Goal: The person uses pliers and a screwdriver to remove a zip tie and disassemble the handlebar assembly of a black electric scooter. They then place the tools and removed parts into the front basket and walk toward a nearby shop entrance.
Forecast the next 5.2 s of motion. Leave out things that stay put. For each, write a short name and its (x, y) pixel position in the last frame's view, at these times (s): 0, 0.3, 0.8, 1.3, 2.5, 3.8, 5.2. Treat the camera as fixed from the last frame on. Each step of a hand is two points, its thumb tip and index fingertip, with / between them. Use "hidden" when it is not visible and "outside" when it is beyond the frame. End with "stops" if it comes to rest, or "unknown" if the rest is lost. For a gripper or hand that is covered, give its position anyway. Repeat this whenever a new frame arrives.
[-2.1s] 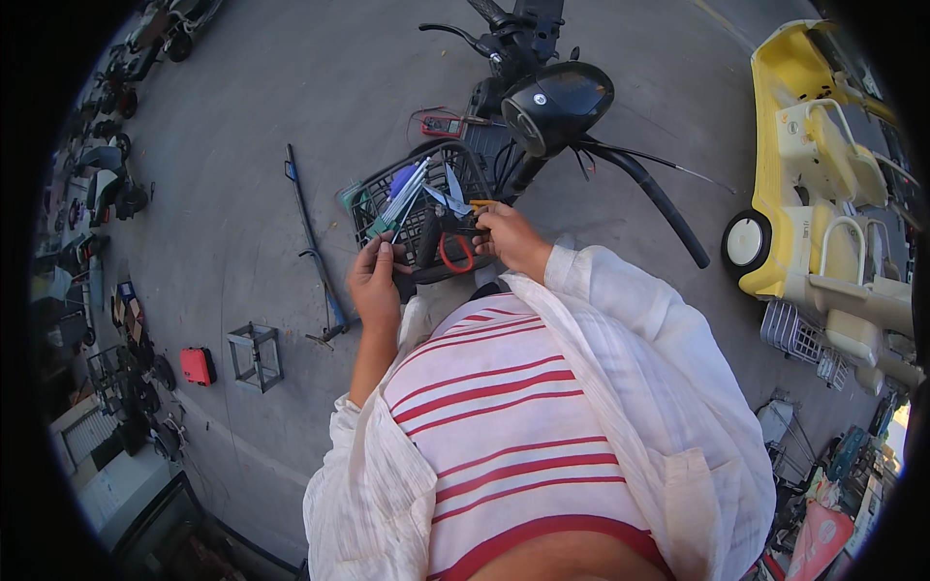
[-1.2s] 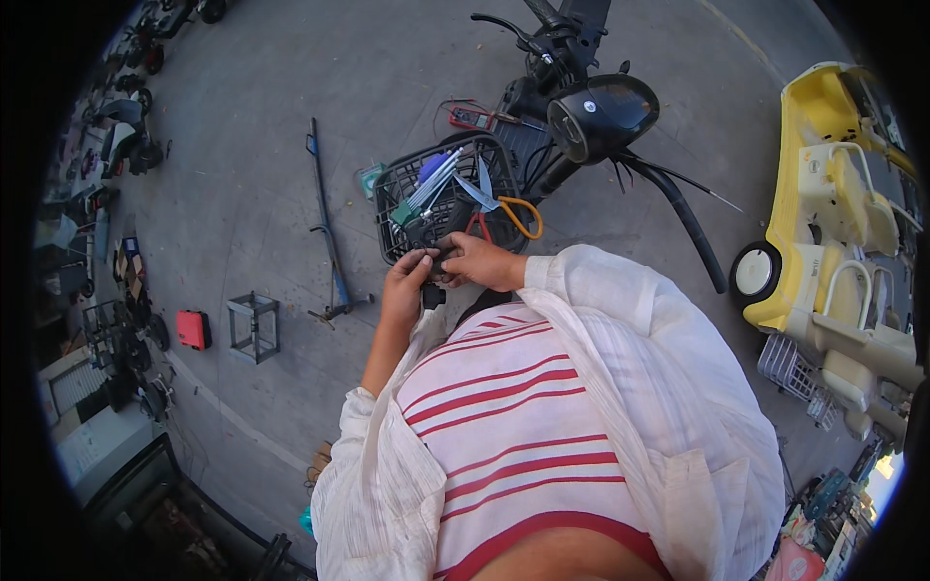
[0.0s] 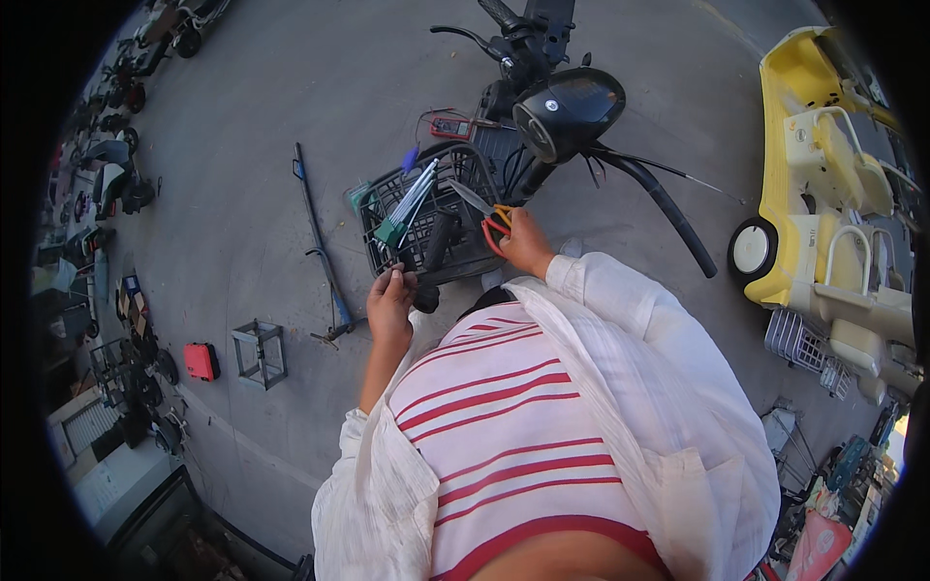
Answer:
scissors with red and orange handles: (488, 212) (515, 225) (498, 257) (506, 260) (512, 252) (542, 232) (536, 252)
small black switch with wires: (408, 272) (412, 278) (441, 263) (450, 258) (458, 243) (502, 258) (489, 254)
left hand: (394, 272)/(400, 266) (396, 258)/(405, 255) (431, 234)/(426, 228) (440, 232)/(435, 227) (450, 224)/(448, 220) (498, 247)/(502, 246) (481, 232)/(486, 226)
right hand: (503, 237)/(511, 217) (509, 242)/(530, 235) (492, 287)/(524, 268) (497, 291)/(529, 272) (503, 284)/(532, 267) (508, 246)/(515, 232) (509, 281)/(545, 253)

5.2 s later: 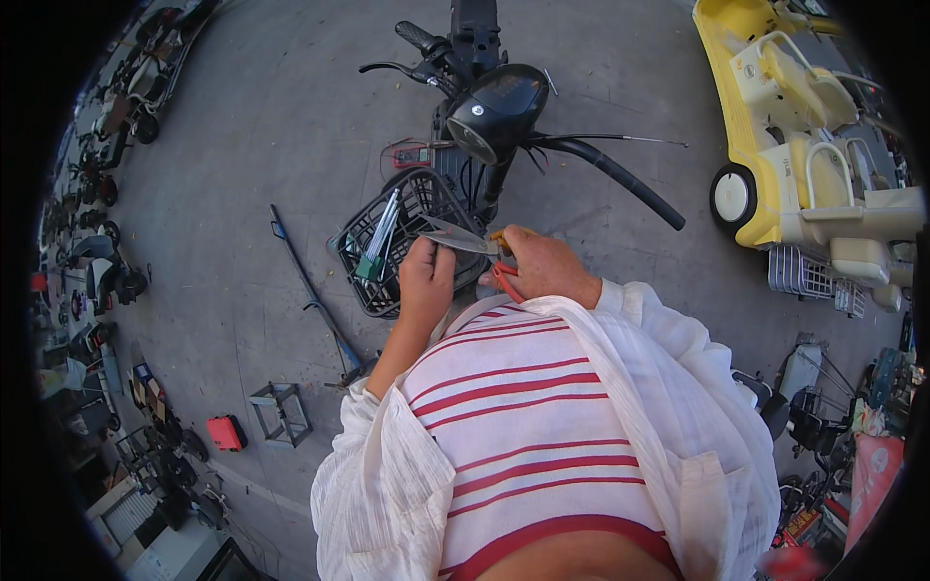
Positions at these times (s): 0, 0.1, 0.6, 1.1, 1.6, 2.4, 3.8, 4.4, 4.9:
scissors with red and orange handles: (488, 248) (488, 248) (489, 251) (491, 254) (490, 264) (494, 246) (487, 263) (505, 248) (563, 245)
small black switch with wires: (459, 264) (459, 264) (460, 267) (466, 268) (453, 264) (452, 264) (449, 271) (454, 275) (435, 250)
left hand: (447, 245)/(451, 239) (448, 246)/(451, 239) (447, 246)/(450, 247) (452, 242)/(452, 248) (442, 254)/(452, 258) (436, 245)/(437, 237) (442, 253)/(445, 252) (441, 258)/(445, 252) (408, 232)/(413, 223)
right hand: (483, 285)/(513, 250) (483, 286)/(514, 251) (480, 289)/(515, 252) (484, 289)/(512, 261) (491, 281)/(495, 289) (485, 273)/(500, 261) (481, 288)/(504, 277) (519, 240)/(520, 278) (556, 254)/(564, 261)

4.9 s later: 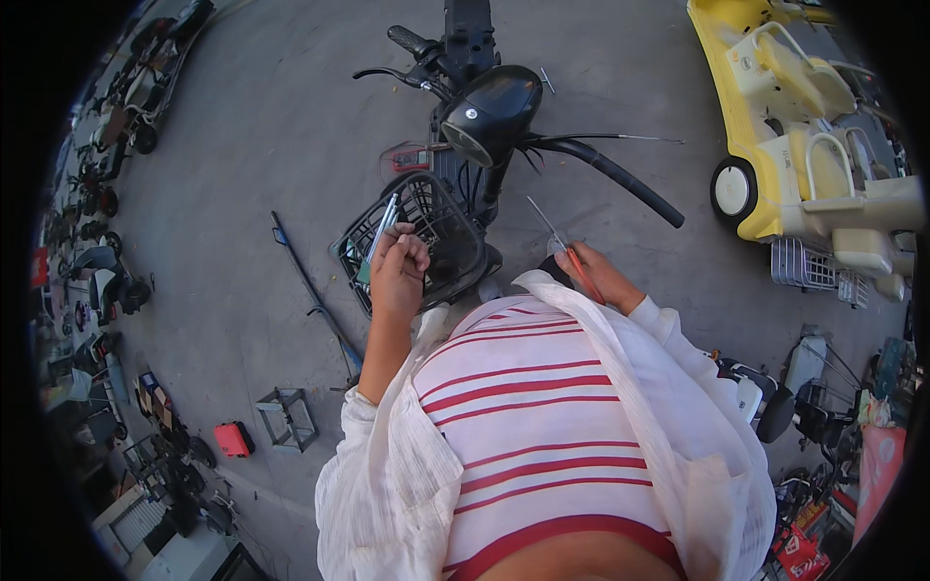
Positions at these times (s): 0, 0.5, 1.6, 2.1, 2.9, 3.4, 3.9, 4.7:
scissors with red and orange handles: (562, 245) (561, 246) (577, 211) (577, 213) (574, 214) (569, 214) (569, 219) (585, 221)
small black switch with wires: (434, 254) (439, 194) (528, 197) (530, 197) (520, 182) (519, 181) (522, 198) (532, 197)
left hand: (406, 238)/(411, 228) (375, 177)/(384, 172) (532, 167)/(533, 155) (532, 165)/(529, 160) (532, 178)/(530, 170) (536, 179)/(535, 175) (530, 184)/(529, 185) (526, 170)/(532, 174)
right hand: (556, 255)/(564, 261) (558, 258)/(562, 265) (568, 232)/(589, 229) (563, 234)/(590, 232) (559, 234)/(587, 232) (556, 235)/(582, 235) (586, 213)/(577, 256) (577, 239)/(595, 237)

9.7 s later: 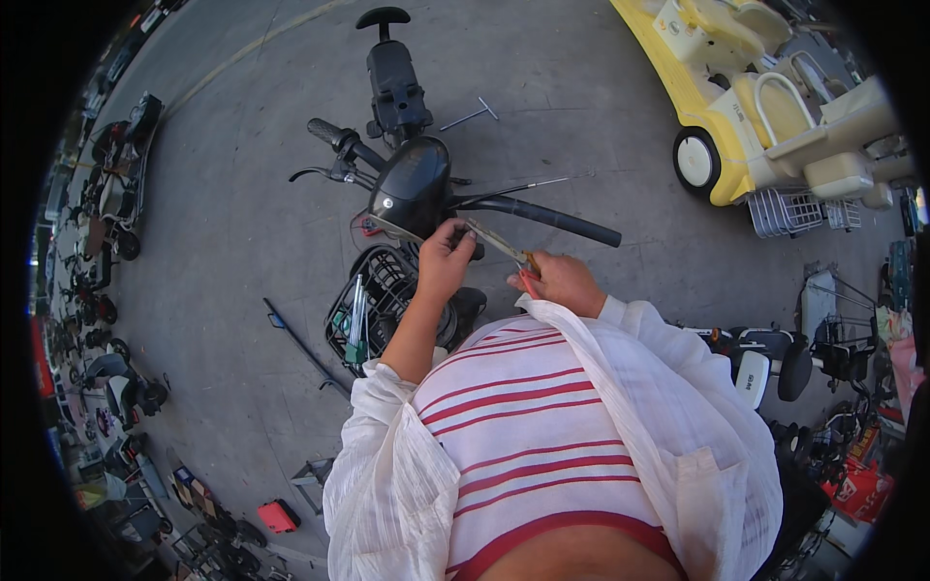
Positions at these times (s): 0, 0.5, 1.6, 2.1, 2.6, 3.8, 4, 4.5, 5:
scissors with red and orange handles: (519, 259) (517, 259) (512, 261) (520, 265) (535, 286) (399, 309) stops
small black switch with wires: (477, 251) (475, 252) (473, 255) (473, 256) (474, 257) (427, 313) (455, 293) (484, 287) (477, 282)
left hand: (474, 233)/(474, 228) (473, 235)/(472, 232) (471, 238)/(471, 242) (470, 241)/(470, 243) (470, 253)/(468, 226) (413, 298)/(416, 290) (442, 275)/(445, 272) (469, 262)/(479, 265) (472, 256)/(476, 255)
right hand: (511, 283)/(537, 274) (508, 284)/(537, 269) (512, 275)/(527, 296) (530, 255)/(539, 295) (533, 294)/(551, 296) (431, 290)/(431, 278) (449, 269)/(449, 266) (490, 255)/(488, 247) (481, 256)/(483, 251)

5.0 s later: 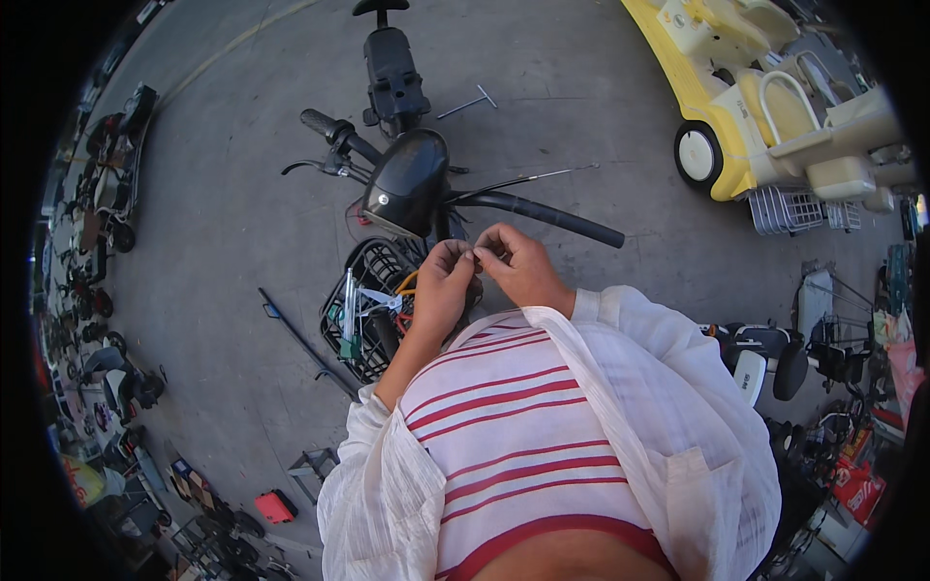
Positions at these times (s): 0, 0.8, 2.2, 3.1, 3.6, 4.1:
small black switch with wires: (475, 280) (473, 242) (470, 252) (451, 237) stops
left hand: (470, 254)/(474, 252) (470, 227)/(466, 219) (474, 254)/(466, 235) (468, 230)/(462, 221) stops
right hand: (479, 254)/(482, 248) (484, 238)/(487, 229) (489, 252)/(491, 242) (480, 229)/(484, 222) stops

